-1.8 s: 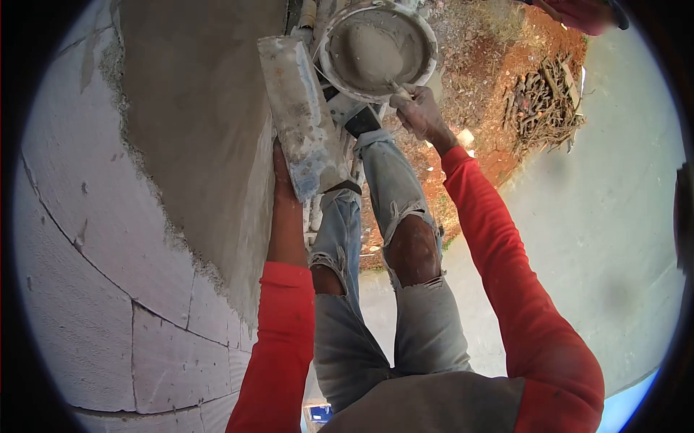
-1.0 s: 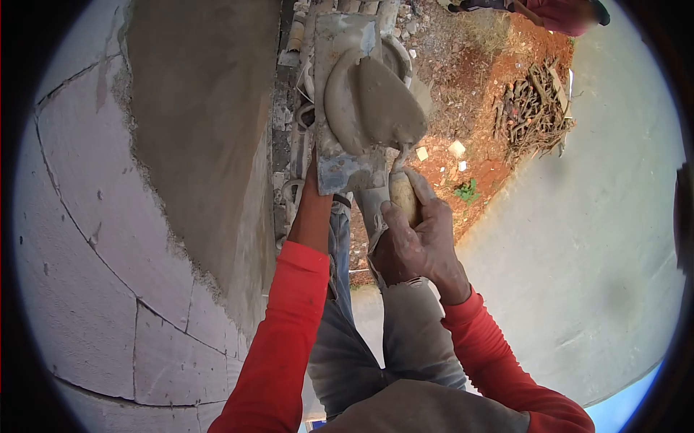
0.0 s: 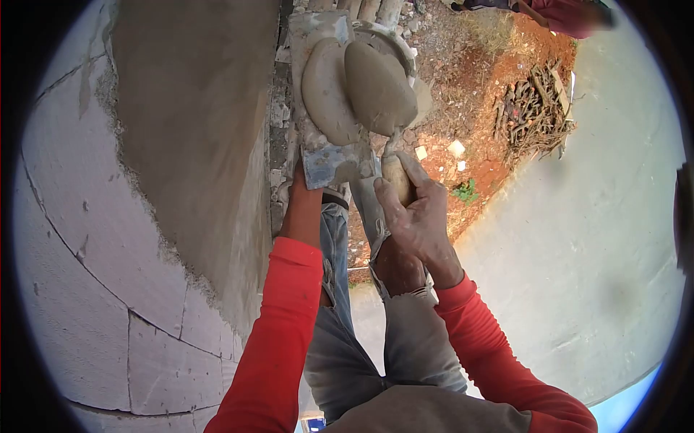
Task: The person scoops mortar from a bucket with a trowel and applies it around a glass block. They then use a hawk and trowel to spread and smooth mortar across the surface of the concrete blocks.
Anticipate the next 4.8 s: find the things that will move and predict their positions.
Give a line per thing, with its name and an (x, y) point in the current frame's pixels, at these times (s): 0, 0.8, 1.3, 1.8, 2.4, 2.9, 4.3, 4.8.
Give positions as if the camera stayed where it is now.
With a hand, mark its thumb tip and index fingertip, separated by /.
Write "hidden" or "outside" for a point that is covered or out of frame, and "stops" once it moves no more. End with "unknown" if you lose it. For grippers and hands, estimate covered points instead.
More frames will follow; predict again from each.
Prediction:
pointed scooping trowel with wooden handle: (390, 121) (398, 95) (401, 109) stops
right hand: (383, 179)/(389, 155) (395, 120)/(395, 115) (332, 184)/(277, 140) unknown

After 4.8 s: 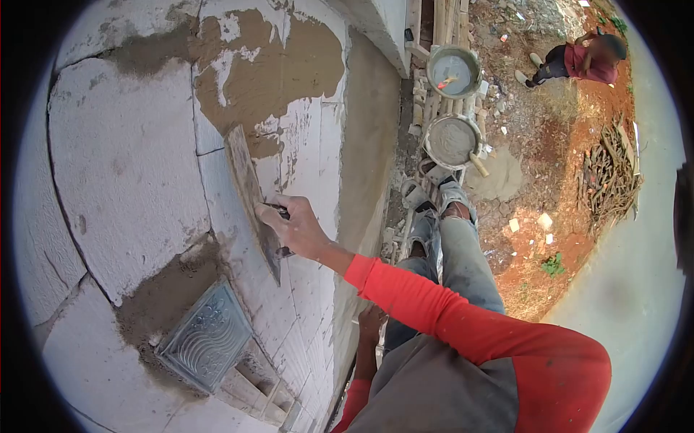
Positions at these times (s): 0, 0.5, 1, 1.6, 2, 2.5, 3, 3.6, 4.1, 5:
rectangular steel plastering float with black handle: (254, 204) (403, 210) (395, 227) (416, 181) (430, 153) (451, 155) (442, 158) (398, 138) (335, 104) (305, 118)
pointed scooping trowel with wooden handle: (475, 160) (475, 160) (473, 158) (462, 153) (459, 155) (460, 160) (473, 155) (473, 142) stops
left hand: (381, 303)/(382, 299) (388, 243)/(405, 230) (392, 240)/(394, 236) (409, 201)/(415, 196) (424, 176)/(428, 172) (436, 173)/(446, 171) (429, 177)/(441, 173) (383, 169)/(400, 160) (394, 261)/(388, 260) (411, 243)/(399, 244)
right hand: (262, 202)/(272, 217) (410, 203)/(395, 208) (469, 169)/(481, 160) (459, 158)/(468, 158) (464, 175)/(465, 176) (454, 183)/(460, 177) (470, 174)/(473, 176) (414, 139)/(400, 137) (341, 105)/(339, 97) (323, 134)/(324, 128)

